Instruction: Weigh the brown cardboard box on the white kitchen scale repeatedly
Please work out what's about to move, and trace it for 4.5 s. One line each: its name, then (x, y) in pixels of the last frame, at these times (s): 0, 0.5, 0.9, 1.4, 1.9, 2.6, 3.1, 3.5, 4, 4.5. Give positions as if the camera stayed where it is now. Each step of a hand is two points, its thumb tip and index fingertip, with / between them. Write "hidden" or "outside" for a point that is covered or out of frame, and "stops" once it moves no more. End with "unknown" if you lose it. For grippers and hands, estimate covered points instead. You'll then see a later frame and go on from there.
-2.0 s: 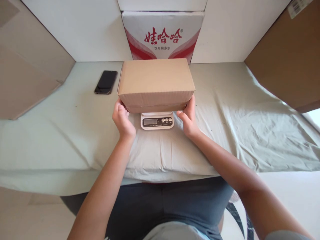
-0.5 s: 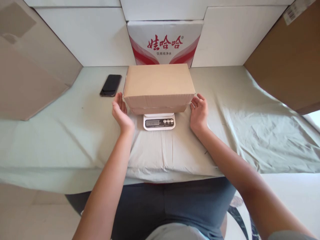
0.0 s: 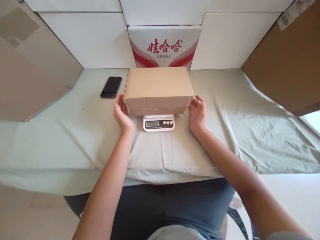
left hand: (111, 101)/(121, 94) (112, 101)/(122, 93) (113, 101)/(123, 94) (114, 101)/(124, 95) (115, 101)/(124, 95) (116, 102)/(124, 96) (109, 102)/(119, 95) (76, 124)/(99, 111) (79, 132)/(100, 119) (82, 130)/(101, 119)
right hand: (199, 100)/(195, 97) (198, 99)/(196, 97) (198, 99)/(195, 97) (198, 99)/(195, 97) (191, 101)/(192, 105) (189, 100)/(190, 109) (189, 96)/(192, 109) (188, 95)/(191, 109) stops

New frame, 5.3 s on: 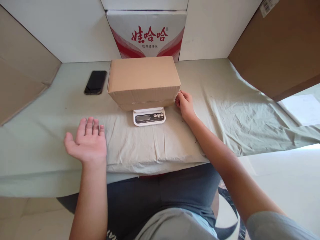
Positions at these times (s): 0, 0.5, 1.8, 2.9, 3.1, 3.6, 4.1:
left hand: (62, 132)/(84, 119) (65, 131)/(85, 120) (152, 127)/(155, 119) (154, 126)/(158, 120) (154, 127)/(158, 120) (154, 126)/(158, 118) (93, 99)/(95, 90)
right hand: (176, 86)/(178, 100) (176, 86)/(178, 101) (180, 88)/(178, 90) (177, 90)/(174, 90) (176, 94)/(172, 86) (164, 102)/(172, 75) (163, 103)/(171, 78)

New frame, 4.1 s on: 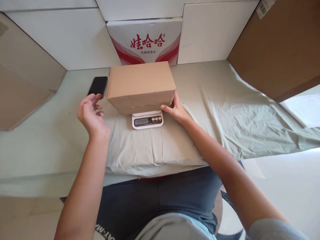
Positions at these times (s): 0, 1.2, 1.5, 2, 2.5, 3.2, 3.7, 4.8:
brown cardboard box: (141, 87) (141, 87) (141, 87) (141, 87) (141, 87) (141, 87) (141, 84) (142, 66)
left hand: (93, 105)/(95, 96) (109, 104)/(110, 101) (109, 104)/(110, 102) (111, 105)/(111, 103) (112, 104)/(111, 106) (113, 102)/(113, 105) (112, 100)/(115, 100) (113, 80)/(117, 81)
right hand: (160, 107)/(168, 81) (165, 106)/(169, 81) (164, 106)/(170, 81) (164, 106)/(166, 85) (163, 106)/(163, 87) stops

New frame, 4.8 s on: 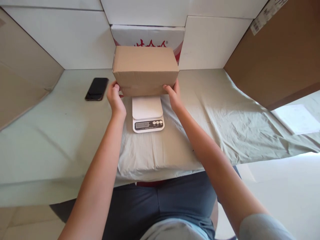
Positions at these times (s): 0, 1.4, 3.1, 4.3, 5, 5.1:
brown cardboard box: (146, 71) (145, 70) (144, 69) (146, 78) (140, 62) (139, 60)

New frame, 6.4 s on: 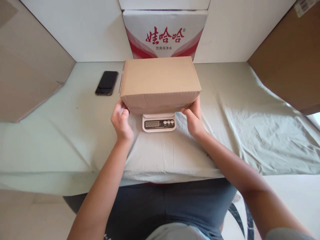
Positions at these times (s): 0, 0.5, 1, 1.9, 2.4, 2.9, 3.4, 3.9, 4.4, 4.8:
brown cardboard box: (160, 85) (160, 87) (160, 87) (159, 87) (159, 87) (159, 87) (160, 87) (160, 87) (162, 66) (155, 65)
left hand: (126, 109)/(126, 94) (119, 107)/(121, 96) (115, 104)/(120, 97) (114, 103)/(120, 95) (115, 103)/(121, 95) (115, 103)/(121, 96) (117, 103)/(123, 95) (119, 103)/(127, 97) (112, 91)/(125, 92) (121, 73)/(133, 68)
right hand: (180, 107)/(186, 84) (183, 106)/(189, 84) (190, 105)/(192, 84) (190, 103)/(187, 89) (191, 101)/(185, 89) (190, 103)/(187, 86) (171, 114)/(181, 96) (185, 106)/(182, 93) (189, 95)/(189, 71) (174, 73)/(174, 63)

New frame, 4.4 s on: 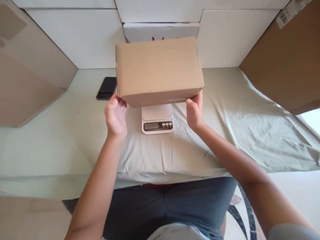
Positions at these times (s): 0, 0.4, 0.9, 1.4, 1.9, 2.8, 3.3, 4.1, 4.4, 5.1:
brown cardboard box: (159, 72) (153, 71) (155, 74) (154, 74) (154, 74) (159, 89) stops
left hand: (114, 95)/(125, 96) (121, 78)/(133, 73) (125, 79)/(135, 76) (123, 80)/(132, 78) (124, 76)/(134, 77) (122, 112)/(132, 101) (122, 113)/(131, 102) (109, 114)/(120, 99) (108, 114)/(120, 101) (105, 115)/(119, 101)
right hand: (184, 98)/(185, 75) (171, 78)/(171, 68) (171, 82)/(172, 73) (172, 81)/(172, 72) (171, 82)/(170, 73) (180, 113)/(180, 96) (181, 112)/(180, 95) (195, 104)/(193, 94) stops

